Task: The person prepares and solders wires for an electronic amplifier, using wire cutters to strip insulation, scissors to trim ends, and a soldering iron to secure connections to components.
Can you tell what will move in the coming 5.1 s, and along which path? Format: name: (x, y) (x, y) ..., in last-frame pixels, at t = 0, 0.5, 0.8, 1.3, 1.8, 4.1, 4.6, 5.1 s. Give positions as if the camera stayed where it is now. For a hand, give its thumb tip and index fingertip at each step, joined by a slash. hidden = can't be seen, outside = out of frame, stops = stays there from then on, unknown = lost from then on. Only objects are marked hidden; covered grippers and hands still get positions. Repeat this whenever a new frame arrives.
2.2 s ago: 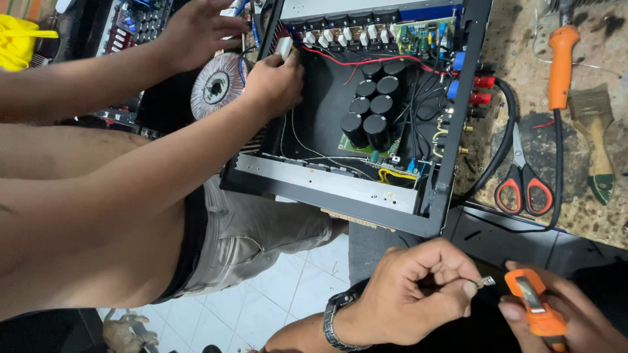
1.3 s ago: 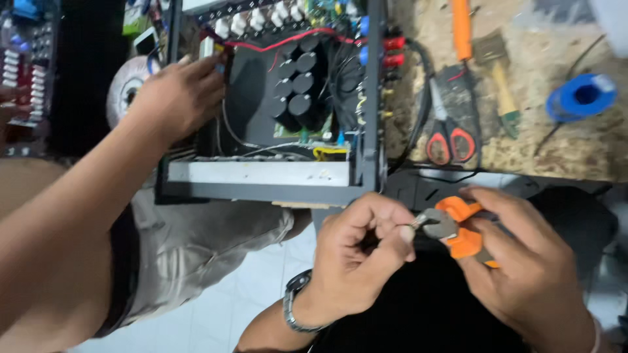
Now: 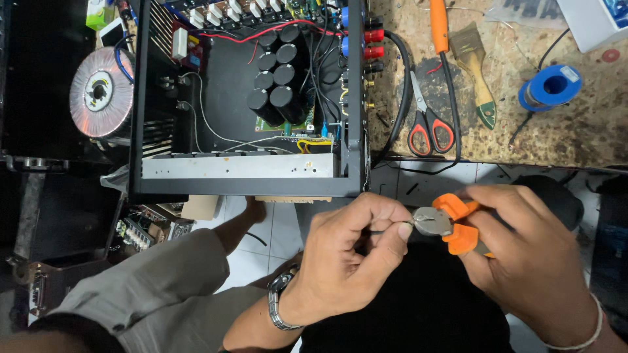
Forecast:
orange-handled wire cutters: (454, 225) (449, 225) (447, 226) (452, 221) (452, 221) hidden hidden (521, 246)
left hand: (406, 228)/(406, 230) (403, 221)/(407, 212) (402, 217)/(402, 218) stops
right hand: (458, 223)/(461, 212) (435, 231)/(447, 225) (437, 228)/(450, 225) (452, 219)/(455, 208) (452, 217)/(459, 210) unknown

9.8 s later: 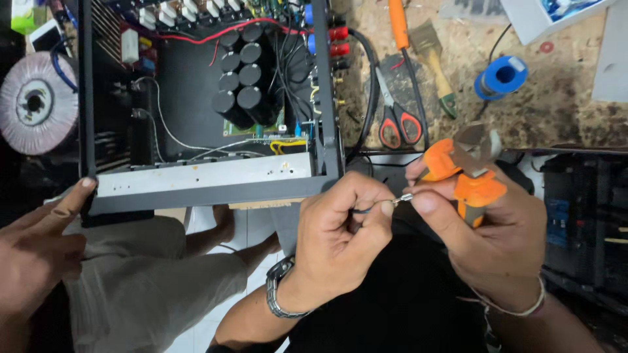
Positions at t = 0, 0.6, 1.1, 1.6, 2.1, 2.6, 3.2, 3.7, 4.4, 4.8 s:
orange-handled wire cutters: (461, 175) (467, 180) (421, 210) (420, 210) (423, 202) stops
thin wire with metal terminal: (392, 201) (394, 201) (387, 198) (379, 198) (377, 193) (394, 187) stops
left hand: (386, 203)/(383, 214) (388, 204)/(390, 209) (384, 203)/(385, 211) (381, 201)/(381, 209) (378, 198)/(379, 202) (398, 204)/(387, 192) (393, 198)/(387, 188) (396, 198)/(387, 188) (394, 202)/(387, 192) (387, 199)/(386, 195)
right hand: (421, 192)/(418, 187) (432, 194)/(417, 192) (404, 215)/(413, 199) (408, 211)/(420, 211) (415, 202)/(430, 195) (407, 219)/(408, 190) (403, 218)/(405, 199) (406, 219)/(405, 197) (405, 211)/(410, 196) (401, 208)/(410, 193)

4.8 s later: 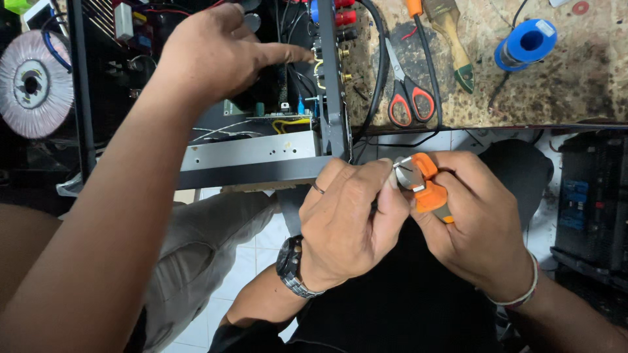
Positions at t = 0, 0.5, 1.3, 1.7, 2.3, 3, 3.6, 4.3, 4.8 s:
orange-handled wire cutters: (426, 183) (421, 190) (418, 190) (417, 207) (394, 179) (423, 187) (432, 187) stops
thin wire with metal terminal: (395, 165) (385, 171) (362, 189) hidden hidden (367, 178) (391, 173) (395, 179) (394, 179)
left hand: (391, 180)/(390, 175) (380, 184)/(384, 184) (373, 184)/(377, 183) (341, 201)/(351, 199) (317, 176)/(323, 173) (378, 174)/(382, 174) (389, 175)/(391, 185) (391, 182)/(389, 195) (390, 183)/(391, 195)
right hand: (407, 190)/(417, 175) (406, 196)/(416, 186) (404, 195)/(418, 189) (402, 204)/(406, 195) (378, 175)/(385, 167) (416, 190)/(425, 194) (414, 201)/(422, 187) (421, 191)/(438, 195) (424, 194)/(433, 193)

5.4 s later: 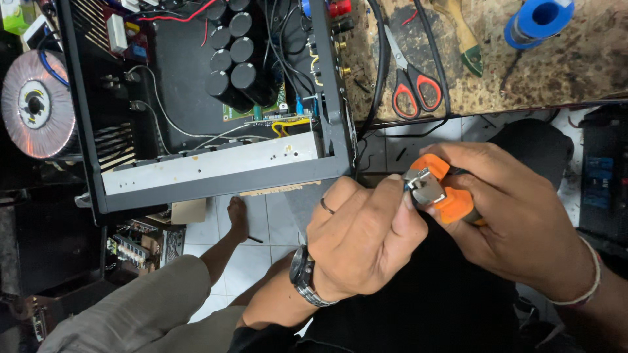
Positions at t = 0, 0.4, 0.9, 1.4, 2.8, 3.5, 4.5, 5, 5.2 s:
orange-handled wire cutters: (444, 190) (443, 189) (442, 188) (442, 188) (439, 187) (439, 188) (584, 64) (614, 39) (613, 39)
thin wire with metal terminal: (406, 186) (407, 186) (405, 188) (405, 190) (383, 200) (379, 196) (284, 205) (304, 207) (305, 211)
left hand: (410, 205)/(401, 184) (406, 203)/(399, 183) (404, 204)/(395, 184) (408, 207)/(395, 187) (400, 192)/(398, 195) (396, 184)/(398, 193) (200, 157)/(203, 153) (222, 155)/(227, 151) (231, 161)/(235, 152)
right hand: (436, 203)/(432, 181) (436, 195)/(434, 184) (433, 189)/(439, 193) (434, 188)/(439, 190) (426, 193)/(437, 189) (422, 205)/(442, 199) (624, 95)/(626, 68) (595, 63)/(613, 34) unknown

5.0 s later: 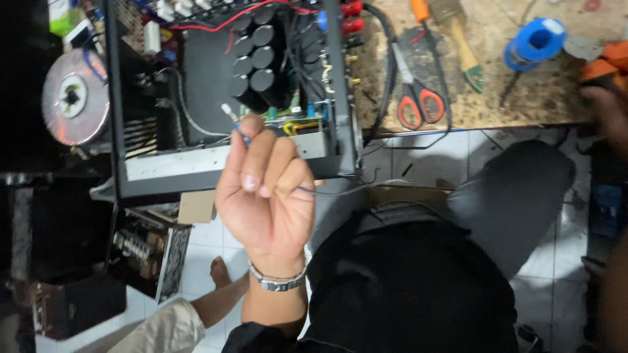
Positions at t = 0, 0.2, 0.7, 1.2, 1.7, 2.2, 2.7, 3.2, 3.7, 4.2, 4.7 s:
orange-handled wire cutters: (603, 64) (601, 63) (592, 62) (579, 61) stops
thin wire with metal terminal: (306, 190) (306, 192) (308, 220) (393, 245) (366, 199) (335, 181) (343, 165) (374, 182) (384, 173) (387, 183) (390, 189)
red and black scissors: (413, 89) (413, 89) (413, 89) (413, 89) (413, 89) (412, 103) (428, 181) (412, 200) (416, 196) (417, 199) (423, 202)
left hand: (238, 139)/(243, 134) (245, 144)/(251, 135) (246, 166)/(249, 156) (261, 253)/(275, 261) (356, 205)/(367, 194) (323, 193)/(335, 185) (331, 177)/(345, 178) (363, 190)/(369, 191) (375, 189)/(372, 181) (376, 191)/(382, 189) (378, 192)/(391, 205)

